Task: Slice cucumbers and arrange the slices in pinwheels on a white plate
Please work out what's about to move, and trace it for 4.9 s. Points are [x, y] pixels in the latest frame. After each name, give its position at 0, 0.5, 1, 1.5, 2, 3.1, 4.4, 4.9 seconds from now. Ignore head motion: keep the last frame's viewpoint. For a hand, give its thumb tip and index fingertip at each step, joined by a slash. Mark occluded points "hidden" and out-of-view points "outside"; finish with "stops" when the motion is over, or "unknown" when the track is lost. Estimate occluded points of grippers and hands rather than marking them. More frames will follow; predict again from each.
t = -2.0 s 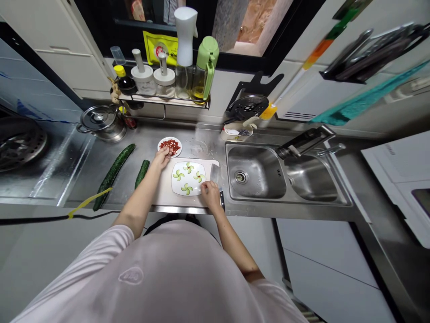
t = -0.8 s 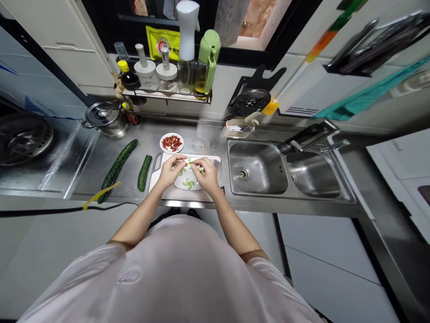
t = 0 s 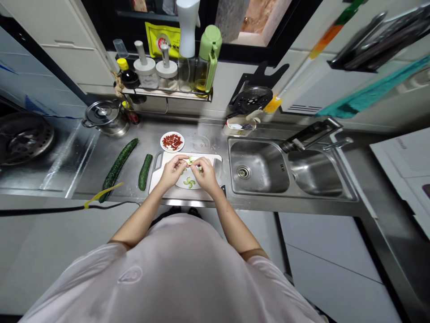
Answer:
left hand: [187, 165]/[188, 159] [185, 177]/[186, 174] [187, 181]/[187, 179] [188, 181]/[188, 179] [188, 181]/[188, 179] [188, 180]/[188, 178] [173, 149]/[173, 150] [175, 148]/[174, 148]
right hand: [193, 166]/[192, 168] [194, 178]/[193, 179] [192, 181]/[192, 183] [192, 182]/[192, 183] [193, 182]/[193, 182] [193, 181]/[192, 180] [201, 181]/[200, 179] [202, 181]/[200, 179]

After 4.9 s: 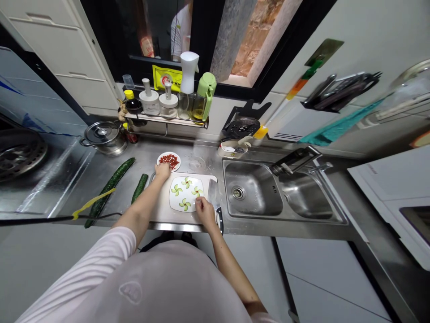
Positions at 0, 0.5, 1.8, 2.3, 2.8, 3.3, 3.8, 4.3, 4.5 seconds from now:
left hand: [171, 168]/[170, 168] [169, 167]/[169, 166] [169, 165]/[167, 165] [176, 169]/[173, 167] [177, 176]/[176, 173] [179, 182]/[178, 177] [173, 180]/[173, 176] [171, 189]/[169, 184] [172, 191]/[169, 184]
right hand: [198, 203]/[196, 201] [199, 203]/[197, 202] [197, 203]/[194, 202] [193, 193]/[191, 193] [186, 181]/[184, 179] [181, 182]/[179, 182] [183, 182]/[181, 183] [180, 189]/[179, 190] [179, 189]/[178, 190]

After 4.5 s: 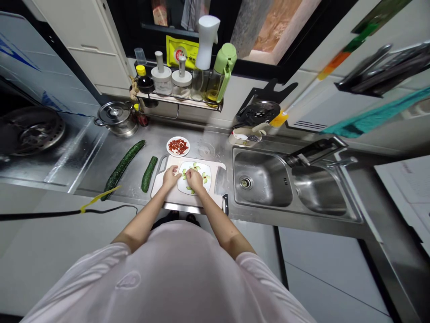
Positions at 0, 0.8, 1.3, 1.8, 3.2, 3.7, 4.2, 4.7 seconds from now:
left hand: [181, 175]/[178, 168] [183, 174]/[180, 167] [183, 174]/[180, 167] [183, 174]/[180, 167] [178, 172]/[176, 166] [179, 175]/[178, 169] [179, 184]/[178, 178] [182, 188]/[180, 181]
right hand: [188, 173]/[187, 175] [187, 173]/[187, 175] [188, 174]/[187, 175] [188, 173]/[188, 174] [197, 172]/[196, 172] [213, 182]/[211, 182] [206, 192]/[210, 187] [204, 189]/[210, 188]

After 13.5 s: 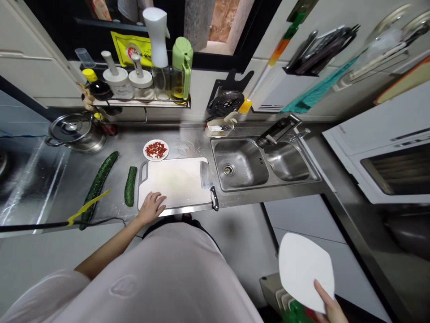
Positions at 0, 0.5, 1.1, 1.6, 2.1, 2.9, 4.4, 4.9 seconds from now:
empty white square plate: hidden [269, 217] [214, 166] [191, 155] [187, 149] stops
left hand: [164, 206]/[166, 198] [167, 202]/[168, 196] [194, 172]/[194, 171] [182, 159]/[180, 162] [178, 156]/[176, 157] [176, 158]/[173, 154] [174, 163]/[169, 161] [143, 177]/[140, 173]

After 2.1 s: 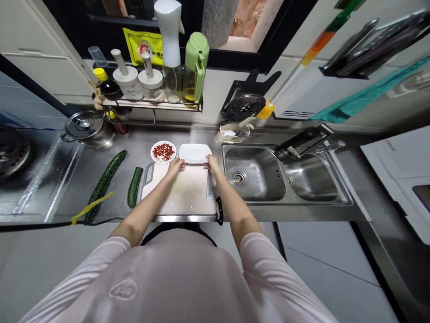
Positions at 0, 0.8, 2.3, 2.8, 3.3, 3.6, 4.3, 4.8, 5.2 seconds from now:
short cut cucumber piece: [135, 187] [135, 187] [135, 187] [135, 187] [133, 186] [134, 185] [160, 189] [160, 189] [158, 192]
cleaver with black handle: [215, 193] [215, 193] [215, 193] [215, 193] [215, 191] [215, 191] [216, 192] [207, 189] [188, 189]
left hand: [185, 160]/[183, 162] [183, 162]/[180, 157] [180, 168]/[176, 164] [147, 179]/[145, 175] [140, 184]/[133, 177] [138, 184]/[133, 175] [161, 193]/[164, 182] [161, 193]/[166, 183] [168, 192]/[170, 182]
right hand: [205, 157]/[206, 155] [203, 158]/[206, 156] [208, 171]/[212, 165] [217, 194]/[221, 191] [215, 197]/[220, 191] [215, 197]/[220, 192] [217, 196]/[221, 192] [210, 196]/[210, 192] [192, 197]/[193, 195]

